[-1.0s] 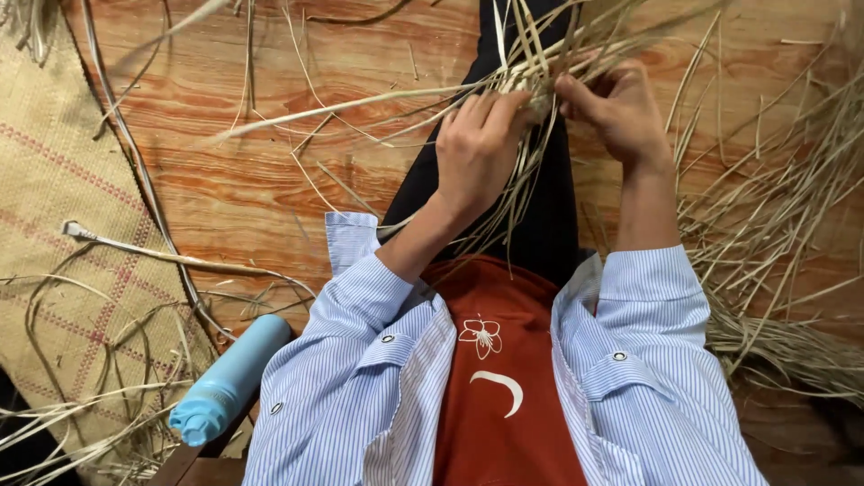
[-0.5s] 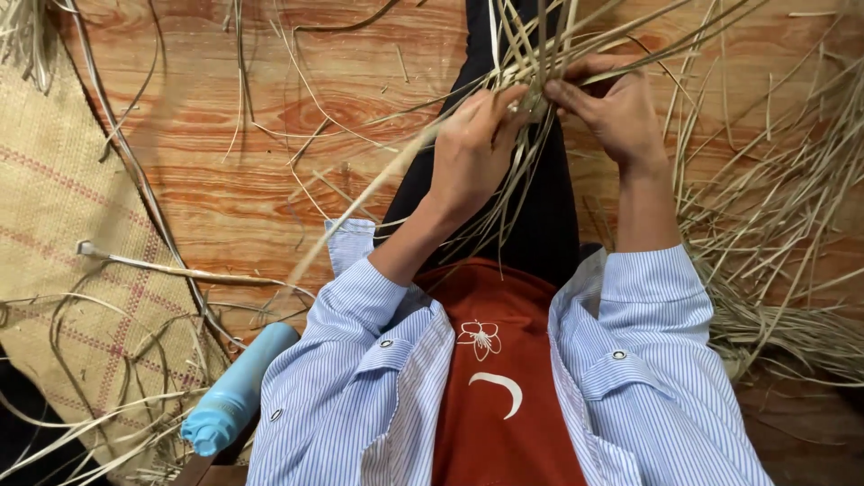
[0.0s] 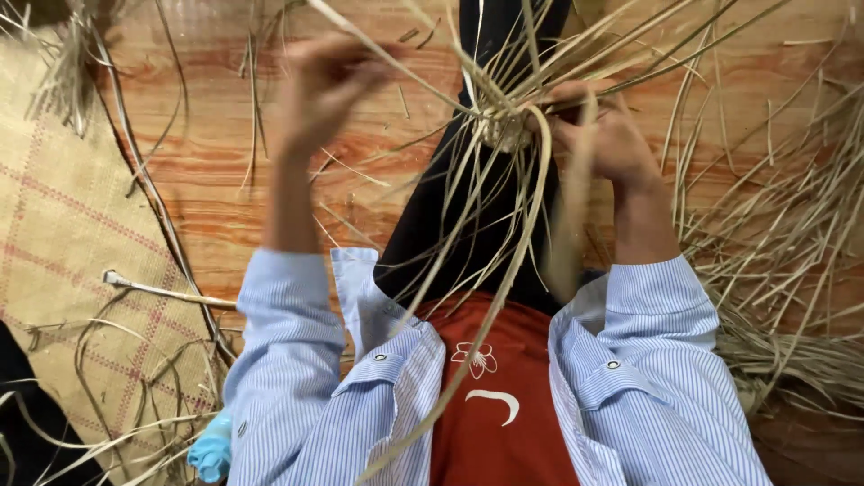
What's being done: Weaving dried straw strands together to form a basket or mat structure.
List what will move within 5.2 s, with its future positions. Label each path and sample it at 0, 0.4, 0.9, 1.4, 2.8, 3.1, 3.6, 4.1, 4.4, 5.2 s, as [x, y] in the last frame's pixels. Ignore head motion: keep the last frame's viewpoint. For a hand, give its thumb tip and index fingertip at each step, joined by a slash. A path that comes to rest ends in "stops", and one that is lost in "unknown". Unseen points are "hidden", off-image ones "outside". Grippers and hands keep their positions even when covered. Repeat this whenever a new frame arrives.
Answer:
small woven straw piece with loose strands: [505, 128] [516, 113] [518, 114] [516, 118] [514, 118] [522, 116] [519, 120] [518, 120] [523, 119] [517, 127]
left hand: [386, 86]/[387, 52] [515, 111]/[508, 90] [516, 103]/[518, 95] [512, 110]/[514, 104] [517, 101]/[517, 84] [523, 100]/[513, 88] [514, 111]/[520, 80] [512, 111]/[518, 94] [510, 111]/[519, 97] [509, 126]/[515, 107]
right hand: [542, 127]/[542, 116] [535, 111]/[532, 97] [538, 103]/[535, 95] [525, 116]/[529, 107] [530, 105]/[530, 103] [544, 88]/[540, 93] [536, 106]/[537, 106] [559, 102]/[591, 68] [574, 124]/[618, 117] [498, 147]/[497, 132]

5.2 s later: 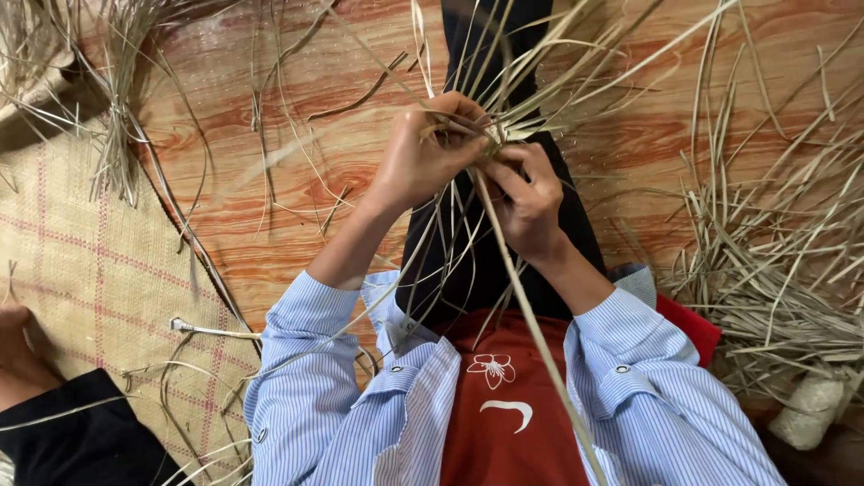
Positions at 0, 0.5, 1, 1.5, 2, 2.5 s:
left hand: [486, 143]/[487, 124] [493, 138]/[491, 94] [476, 149]/[482, 137] [475, 151]/[481, 144] [475, 129]/[478, 124] [481, 139]/[485, 120]
right hand: [475, 167]/[469, 153] [518, 144]/[532, 89] [509, 146]/[507, 133] [505, 141]/[494, 129] [524, 117]/[539, 113] [509, 149]/[510, 143]

